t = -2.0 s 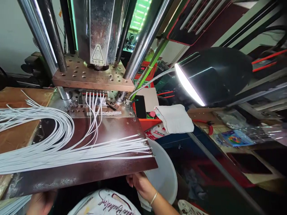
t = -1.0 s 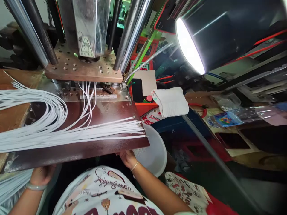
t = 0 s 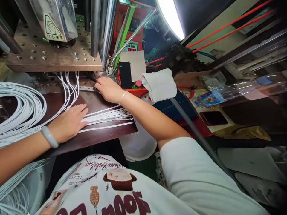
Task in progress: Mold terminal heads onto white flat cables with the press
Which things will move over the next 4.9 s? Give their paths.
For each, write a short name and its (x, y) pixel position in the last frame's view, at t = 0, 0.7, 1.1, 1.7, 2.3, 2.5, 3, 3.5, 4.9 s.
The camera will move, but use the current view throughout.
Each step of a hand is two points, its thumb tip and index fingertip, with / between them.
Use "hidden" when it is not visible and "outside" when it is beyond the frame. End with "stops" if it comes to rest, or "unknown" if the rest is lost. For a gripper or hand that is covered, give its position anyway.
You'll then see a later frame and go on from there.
slotted metal jig bar: (84, 88) (106, 92) (106, 92) (106, 92) (106, 92) (106, 92) (97, 111) stops
small bunch of white flat cables: (99, 115) (96, 114) (102, 107) (86, 116) (68, 102) (71, 102) (95, 123) stops
left hand: (88, 123)/(90, 112) (91, 122)/(80, 124) (103, 113)/(92, 114) (90, 104)/(97, 105) (87, 91)/(89, 94) (91, 93)/(92, 93) (90, 104)/(96, 108) (95, 107)/(98, 111) (87, 102)/(92, 104)
right hand: (97, 88)/(96, 90) (140, 109)/(140, 104) (127, 103)/(123, 97) unknown

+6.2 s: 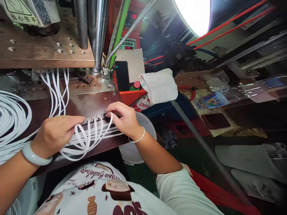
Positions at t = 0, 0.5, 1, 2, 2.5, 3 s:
slotted metal jig bar: (93, 118) (90, 119) (88, 120) (83, 121) stops
slotted metal jig bar: hidden (52, 57) (52, 57) (58, 83) (60, 92) (67, 91)
small bunch of white flat cables: (58, 97) (58, 97) (58, 97) (67, 104) (78, 110) (58, 109)
left hand: (76, 122)/(85, 121) (73, 121)/(78, 118) (72, 119)/(77, 121) (34, 59)/(40, 65) (20, 79)/(33, 83) (59, 104)/(74, 106)
right hand: (110, 112)/(105, 114) (107, 114)/(103, 119) (107, 117)/(103, 121) unknown

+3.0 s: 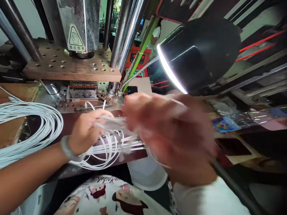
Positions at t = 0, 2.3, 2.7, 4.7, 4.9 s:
slotted metal jig bar: (108, 134) (83, 89) (83, 90) hidden hidden
small bunch of white flat cables: (109, 152) (79, 109) (80, 111) (80, 116) (80, 116)
small bunch of white flat cables: (112, 149) (112, 149) (112, 149) (112, 149) (102, 153)
right hand: (145, 108)/(130, 119) (99, 83)/(95, 83) (96, 93)/(89, 89) (117, 168)/(118, 171) (124, 161)/(117, 154)

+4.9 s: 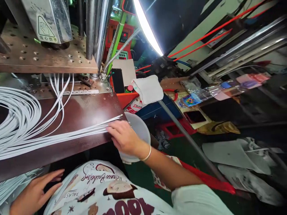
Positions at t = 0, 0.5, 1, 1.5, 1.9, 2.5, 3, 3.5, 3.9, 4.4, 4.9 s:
slotted metal jig bar: (81, 93) (81, 93) (81, 105) (81, 118) (82, 116) (85, 118) (92, 114) (92, 114) (92, 114) (88, 115) (89, 117)
small bunch of white flat cables: (85, 131) (85, 129) (55, 106) (63, 109) (63, 111) (78, 130) (89, 134) (86, 129) (88, 132) (91, 134) (92, 133)
left hand: (59, 182)/(63, 170) (51, 158)/(65, 143) (79, 92)/(85, 90) (84, 96)/(83, 99) (86, 100)/(83, 101) (86, 107)/(86, 111) (84, 115)/(91, 116) (81, 113)/(85, 114) (78, 115)/(84, 115) (77, 116)/(81, 116) (72, 112)/(75, 117)
right hand: (111, 139)/(105, 135) (114, 119)/(112, 119) (82, 97)/(80, 92) (95, 116)/(90, 110) (84, 106)/(82, 108) (98, 108)/(96, 112) (95, 114)/(94, 117) (109, 105)/(104, 104) (108, 106)/(104, 106) (100, 112)/(98, 115) (105, 109)/(101, 110)

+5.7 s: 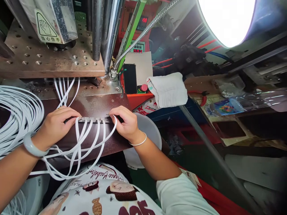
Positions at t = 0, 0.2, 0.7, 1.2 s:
left hand: (77, 114)/(80, 118) (76, 118)/(81, 120) (74, 121)/(79, 119) (74, 123)/(78, 121)

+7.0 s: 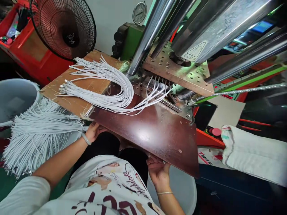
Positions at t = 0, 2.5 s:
right hand: (168, 160)/(154, 160) (140, 163)/(174, 75)

